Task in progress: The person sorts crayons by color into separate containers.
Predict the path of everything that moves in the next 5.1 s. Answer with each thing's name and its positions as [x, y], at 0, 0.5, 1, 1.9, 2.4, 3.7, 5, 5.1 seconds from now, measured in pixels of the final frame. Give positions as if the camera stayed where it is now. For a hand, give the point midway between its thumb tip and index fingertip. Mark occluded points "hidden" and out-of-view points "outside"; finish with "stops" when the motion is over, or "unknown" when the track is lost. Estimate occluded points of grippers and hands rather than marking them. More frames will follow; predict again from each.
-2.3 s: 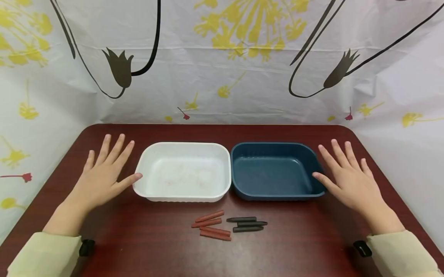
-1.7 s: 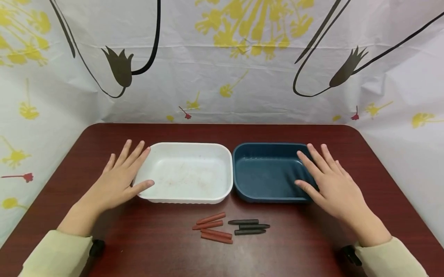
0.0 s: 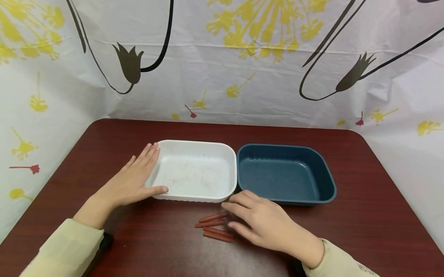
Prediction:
red crayon: [214, 217] [214, 217] [214, 217] [215, 220] [216, 224] [203, 183] [197, 184] [197, 184]
right hand: [229, 215] [224, 217] [223, 218] [229, 221] [230, 224] [214, 183] [205, 184] [205, 184]

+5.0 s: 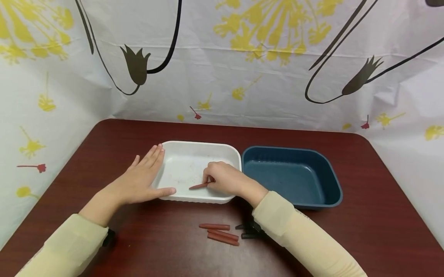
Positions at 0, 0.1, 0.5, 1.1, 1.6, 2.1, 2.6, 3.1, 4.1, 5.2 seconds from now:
red crayon: [215, 226] [215, 226] [215, 226] [215, 226] [215, 226] [215, 226] [215, 226] [214, 226] [209, 228] [208, 200]
right hand: [210, 186] [210, 185] [209, 185] [220, 187] [229, 199] [228, 220] [227, 229] [226, 228] [223, 229] [222, 203]

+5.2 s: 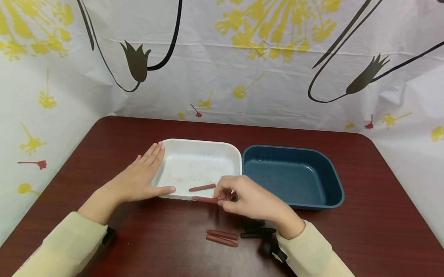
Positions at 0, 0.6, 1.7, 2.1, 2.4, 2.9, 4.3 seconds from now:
red crayon: [207, 200] [208, 177] [199, 179] stops
right hand: [221, 203] [221, 182] [211, 180] [212, 180] [216, 177] [228, 180] [230, 231]

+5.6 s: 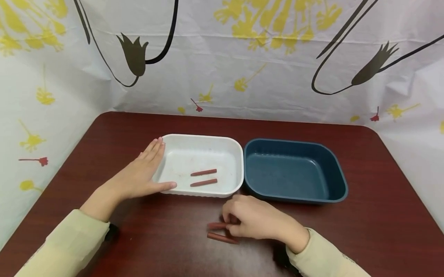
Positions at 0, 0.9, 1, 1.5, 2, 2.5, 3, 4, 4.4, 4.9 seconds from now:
red crayon: [221, 225] [214, 212] [214, 209] [208, 190] [201, 177] [200, 178] [203, 175] stops
right hand: [234, 228] [226, 213] [225, 210] [218, 191] [211, 178] [209, 178] [213, 176] [226, 188] [226, 204] [220, 222]

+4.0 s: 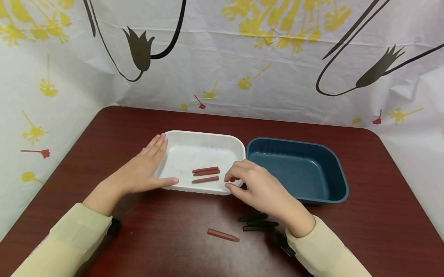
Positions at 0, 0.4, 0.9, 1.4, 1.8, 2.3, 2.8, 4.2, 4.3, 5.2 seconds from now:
red crayon: [223, 235] [223, 235] [223, 235] [219, 234] [219, 233] [218, 234] [217, 233] [217, 206] [218, 201] [212, 172]
right hand: [230, 186] [229, 201] [223, 220] [220, 232] [222, 237] [227, 235] [226, 235] [223, 208] [223, 203] [216, 175]

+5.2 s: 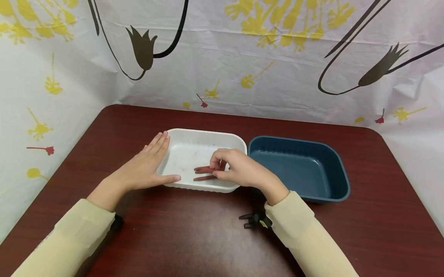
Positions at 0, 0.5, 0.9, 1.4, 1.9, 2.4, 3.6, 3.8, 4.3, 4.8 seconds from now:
right hand: [218, 173] [215, 173] [214, 174] [214, 174] [223, 171] [247, 166] [335, 162] [336, 165] [330, 175] unknown

